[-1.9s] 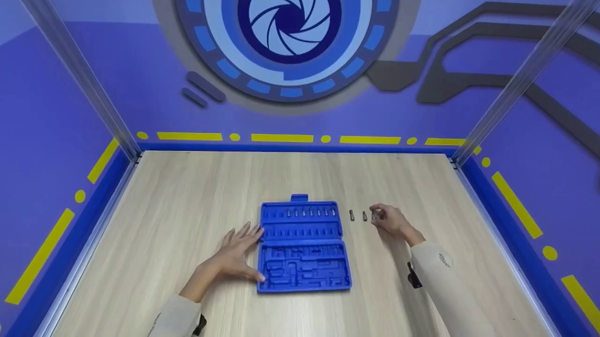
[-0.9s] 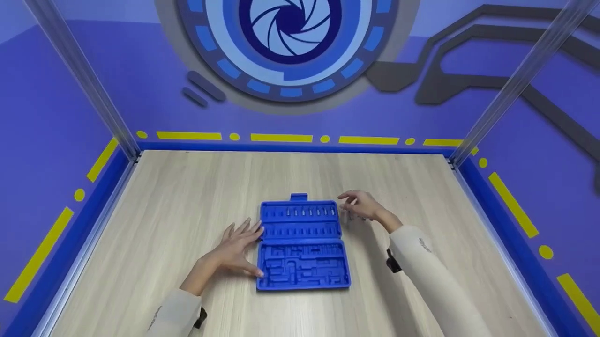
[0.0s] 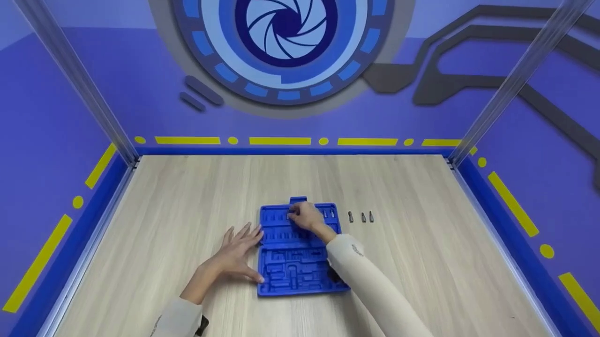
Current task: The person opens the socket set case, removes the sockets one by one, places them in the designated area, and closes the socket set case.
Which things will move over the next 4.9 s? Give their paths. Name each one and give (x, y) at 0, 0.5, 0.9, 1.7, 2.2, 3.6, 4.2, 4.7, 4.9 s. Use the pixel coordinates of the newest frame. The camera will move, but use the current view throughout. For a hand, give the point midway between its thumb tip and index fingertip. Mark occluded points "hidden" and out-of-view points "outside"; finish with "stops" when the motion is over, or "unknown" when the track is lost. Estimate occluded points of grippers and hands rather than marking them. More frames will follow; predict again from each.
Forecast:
small metal bit socket: (289, 215) (288, 213) (289, 212) (302, 205) (329, 200) (380, 206) (379, 216) stops
right hand: (292, 216) (291, 216) (291, 218) (305, 207) (331, 201) (382, 210) (382, 219) stops

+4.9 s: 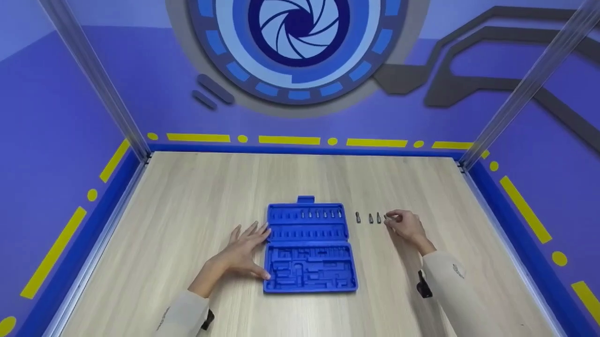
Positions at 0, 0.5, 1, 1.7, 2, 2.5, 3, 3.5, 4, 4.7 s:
small metal bit socket: (303, 214) (303, 214) (303, 214) (303, 214) (303, 214) (304, 213) (303, 211) (304, 210) (313, 212) (353, 205)
right hand: (390, 222) (391, 215) (362, 200) (313, 213) (307, 215) (306, 216) (306, 217) (307, 218) (316, 219) (355, 210)

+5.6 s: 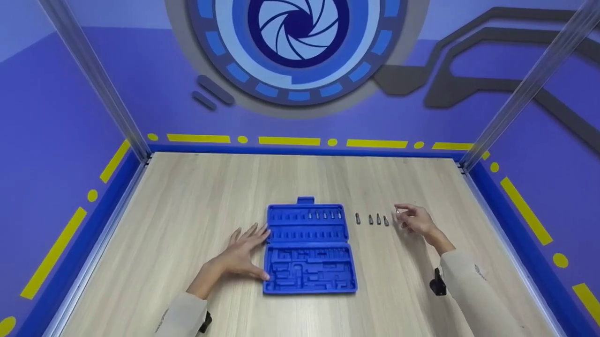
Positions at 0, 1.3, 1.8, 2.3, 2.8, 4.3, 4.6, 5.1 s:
right hand: (399, 214) (398, 215) (371, 205) (329, 209) (314, 217) (313, 217) (314, 218) (318, 214)

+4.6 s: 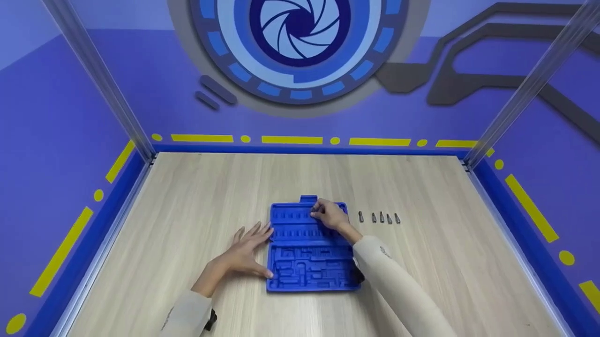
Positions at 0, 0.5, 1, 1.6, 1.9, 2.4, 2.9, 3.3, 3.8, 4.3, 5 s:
small metal bit socket: (314, 209) (318, 207) (338, 201) (379, 193) (393, 196) (406, 206) (406, 218) stops
right hand: (317, 217) (321, 212) (341, 204) (382, 195) (397, 198) (409, 208) (407, 220) (406, 219) (408, 211) (379, 205) (334, 213)

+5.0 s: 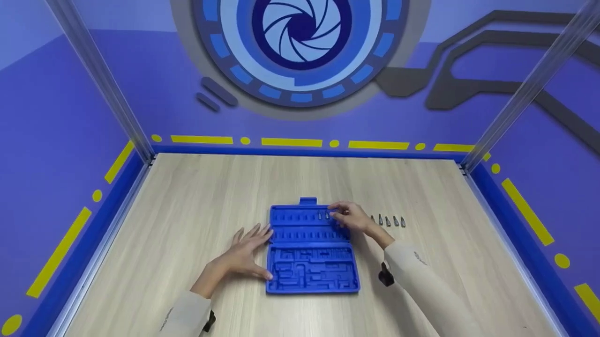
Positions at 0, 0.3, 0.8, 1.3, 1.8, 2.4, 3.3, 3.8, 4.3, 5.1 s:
small metal bit socket: (320, 216) (320, 216) (320, 214) (320, 214) (320, 212) (322, 211) (348, 206) (371, 202) (393, 203) (417, 215)
right hand: (334, 215) (324, 215) (322, 215) (322, 217) (323, 217) (325, 220) (351, 208) (375, 205) (396, 207) (420, 220)

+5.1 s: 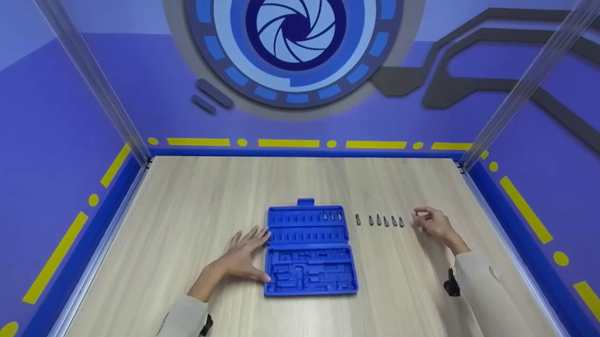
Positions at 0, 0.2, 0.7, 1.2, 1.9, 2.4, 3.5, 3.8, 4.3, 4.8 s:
small metal bit socket: (325, 216) (325, 216) (325, 216) (325, 216) (325, 216) (325, 216) (326, 214) (327, 213) (330, 212) (341, 207)
right hand: (418, 219) (413, 222) (409, 223) (410, 219) (361, 206) (332, 213) (328, 218) (329, 220) (333, 219) (343, 210)

